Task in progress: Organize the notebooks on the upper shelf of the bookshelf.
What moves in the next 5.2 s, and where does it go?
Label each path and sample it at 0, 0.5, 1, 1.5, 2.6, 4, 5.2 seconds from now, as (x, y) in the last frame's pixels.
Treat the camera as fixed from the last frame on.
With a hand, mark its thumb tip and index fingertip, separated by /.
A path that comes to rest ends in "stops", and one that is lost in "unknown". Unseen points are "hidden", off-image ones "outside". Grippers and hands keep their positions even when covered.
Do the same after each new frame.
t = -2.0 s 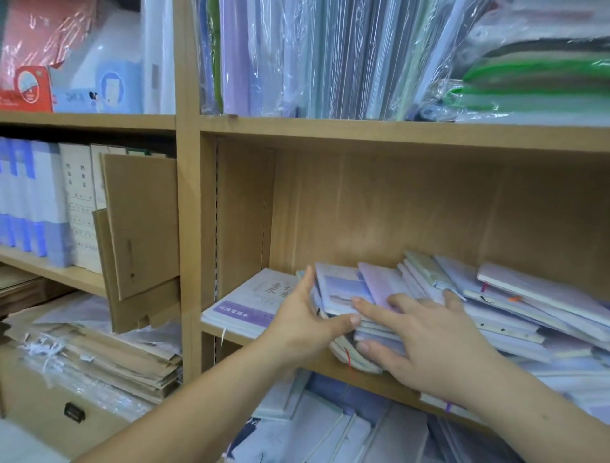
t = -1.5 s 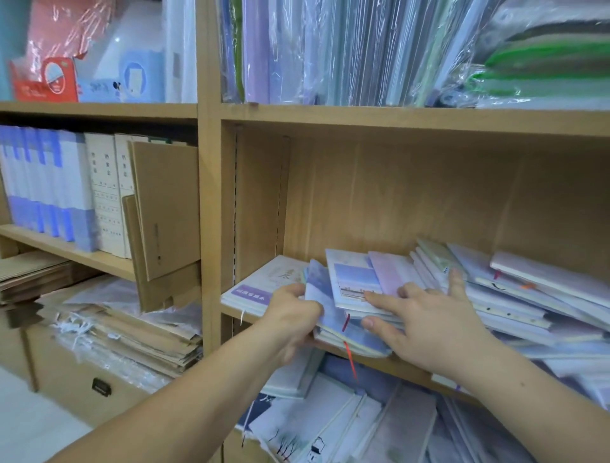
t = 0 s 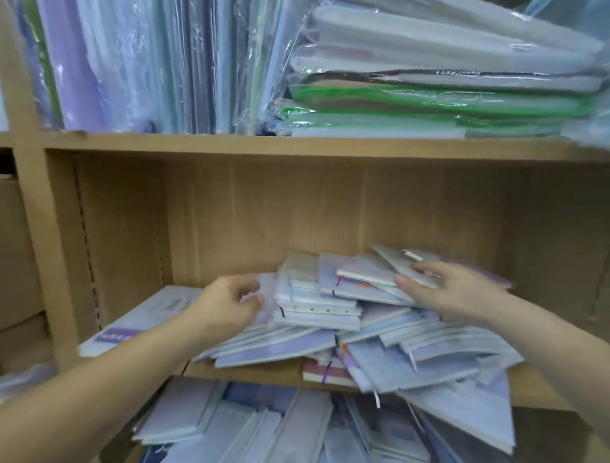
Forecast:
blue seaside Journey notebooks: (259, 301) (197, 315) (206, 302) (202, 300) (199, 282) (214, 253) (151, 315)
white notebook with pink spine: (216, 294) (216, 294) (212, 303) (220, 299) hidden hidden (175, 313)
pale notebooks with red ribbon: (429, 267) (375, 271) stops
left hand: (261, 295)/(267, 291) (188, 350)/(184, 341) (194, 317)/(194, 311) (184, 317)/(192, 310) (116, 353)/(123, 281) (161, 303)/(143, 244) (111, 365)/(115, 354)
right hand: (395, 277)/(410, 269) (258, 329)/(263, 297) (246, 321)/(248, 280) (248, 319)/(274, 328) (249, 286)/(243, 262) (258, 291)/(264, 222) (124, 367)/(156, 334)

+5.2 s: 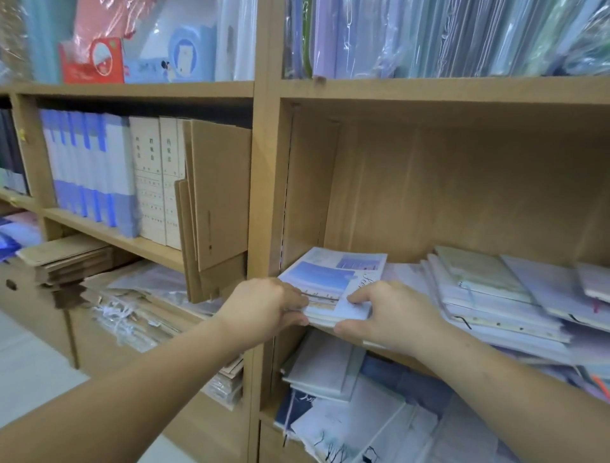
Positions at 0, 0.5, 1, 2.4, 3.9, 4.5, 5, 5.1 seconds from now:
blue butterfly notebooks: hidden hidden (417, 303) (385, 246) (347, 267) (341, 269) stops
white notebook with pink spine: (405, 277) (405, 277) (483, 303) hidden hidden (417, 290) (434, 304) (438, 307)
left hand: (309, 317)/(305, 306) (364, 321)/(347, 321) (446, 333)/(449, 314) (333, 287)/(345, 250) (294, 268)/(303, 275) (311, 298)/(310, 285) (306, 299)/(299, 297) (328, 300)/(327, 302)
right hand: (332, 324)/(347, 298) (416, 360)/(431, 337) (526, 341)/(540, 342) (444, 278)/(433, 291) (395, 292)/(388, 283) (347, 315)/(355, 298) (377, 309)/(387, 289) (424, 302)/(427, 296)

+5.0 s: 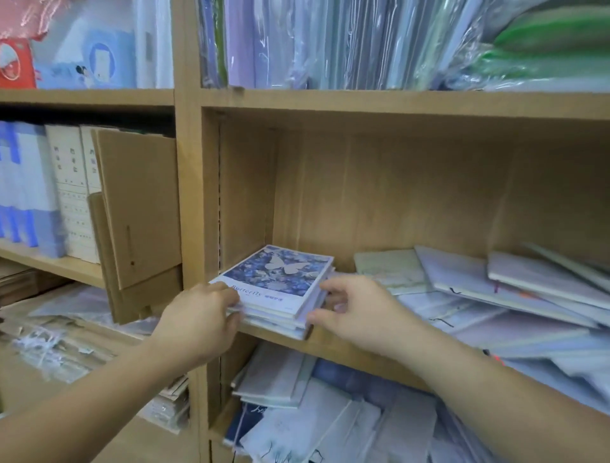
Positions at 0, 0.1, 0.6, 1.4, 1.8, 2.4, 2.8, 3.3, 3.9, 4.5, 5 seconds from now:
white notebook with pink spine: (362, 302) (365, 304) (377, 307) (349, 309) (286, 266) (258, 284) stops
small pale green notebook: (391, 268) (391, 268) (391, 268) (391, 268) (391, 268) (391, 268) (384, 279) (380, 256) (495, 246) outside (598, 271)
bunch of small white notebooks: (434, 305) (434, 305) (434, 305) (434, 305) (434, 305) (434, 305) (434, 305) (434, 305) (434, 305) (434, 305) (399, 300)
left hand: (241, 308)/(236, 307) (260, 308)/(262, 310) (395, 322)/(398, 329) (311, 286)/(325, 297) (215, 272)/(232, 271) (257, 318)/(262, 303) (352, 299)/(342, 309) (363, 270)/(353, 264) (483, 253)/(470, 269) (404, 332)/(386, 332) (412, 304)/(390, 321)
right hand: (304, 313)/(319, 292) (344, 302)/(352, 295) (478, 328)/(468, 303) (407, 274)/(412, 282) (320, 302)/(315, 308) (294, 301)/(299, 292) (425, 292)/(433, 296) (453, 285)/(486, 320) (565, 255)/(558, 247) (544, 290)/(530, 285) (438, 309)/(439, 305)

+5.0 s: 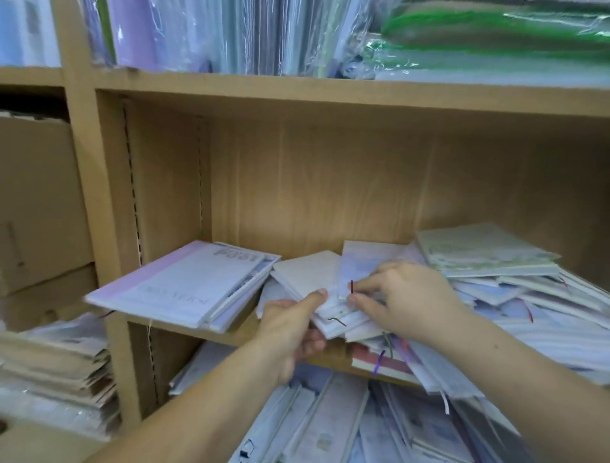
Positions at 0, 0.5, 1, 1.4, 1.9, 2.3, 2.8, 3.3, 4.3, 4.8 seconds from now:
bunch of small white notebooks: (315, 286) (331, 246) (330, 255) (392, 269) (555, 240) (583, 258) (594, 271) stops
bunch of small grey and lilac notebooks: (278, 303) (278, 303) hidden hidden hidden hidden (305, 292) (302, 288) (312, 287) (319, 283)
blue Ncounter Encourage notebooks: (372, 264) (384, 251) hidden hidden hidden hidden (378, 278) (373, 272) (375, 269) (376, 263)
left hand: (328, 290)/(313, 307) (334, 254)/(328, 245) (294, 253)/(295, 238) (354, 278)/(370, 265) (522, 217)/(513, 236) (387, 259)/(394, 261) (333, 329)/(304, 300) (290, 285)/(287, 303) (314, 315)/(304, 290) (291, 304)/(313, 272)
right hand: (346, 293)/(353, 288) (365, 275)/(370, 272) (359, 248)/(366, 250) (414, 256)/(413, 230) outside (589, 258)/(583, 260) (345, 341)/(359, 307) (358, 291)/(364, 287) (356, 291)/(368, 284) (373, 265)/(382, 267)

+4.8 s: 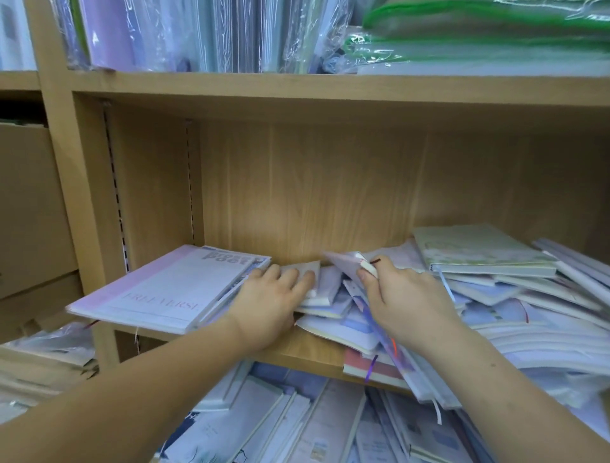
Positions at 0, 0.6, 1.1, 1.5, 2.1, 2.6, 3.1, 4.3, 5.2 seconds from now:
bunch of small grey and lilac notebooks: (310, 286) (293, 334) (298, 294) (304, 244) (557, 205) (576, 252) (520, 229) (533, 236) (533, 236)
blue Ncounter Encourage notebooks: (367, 265) (362, 272) (360, 317) (360, 317) (360, 317) (360, 317) (324, 306) (318, 263) (291, 256)
left hand: (282, 309)/(304, 275) (299, 377)/(325, 335) (240, 319)/(262, 279) (212, 246)/(248, 207) (479, 218)/(529, 173) (576, 274)/(569, 244) (335, 331)/(310, 316) (287, 292)/(283, 252) (260, 331)/(225, 269)
right hand: (363, 268)/(373, 269) (341, 298)/(361, 298) (326, 326)/(319, 267) (364, 265)/(320, 206) outside outside/(593, 219) (525, 261)/(522, 241) (381, 297)/(378, 289) (344, 306)/(361, 259)

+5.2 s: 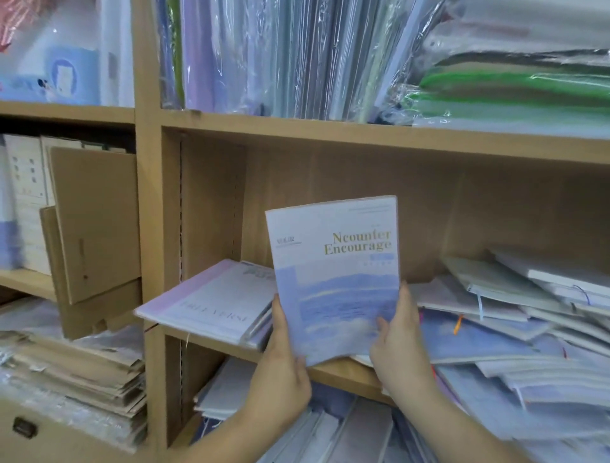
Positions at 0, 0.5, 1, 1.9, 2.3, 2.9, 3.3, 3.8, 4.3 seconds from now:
blue Ncounter Encourage notebooks: (335, 279) (272, 293) (225, 288) (232, 284) (233, 285) (233, 285) (234, 284) stops
left hand: (306, 347)/(280, 287) (205, 296)/(219, 294) (182, 320)/(182, 306) (188, 310)/(167, 296) (211, 327)/(207, 306) (235, 345)/(235, 333) (183, 331)/(177, 300) (317, 361)/(314, 336) (390, 336)/(371, 346)
right hand: (383, 329)/(399, 285) (315, 303)/(322, 288) (204, 329)/(252, 293) (229, 326)/(265, 284) (276, 335)/(284, 306) (288, 350)/(299, 334) (243, 336)/(273, 362) (351, 352)/(355, 344) (558, 375)/(537, 344)

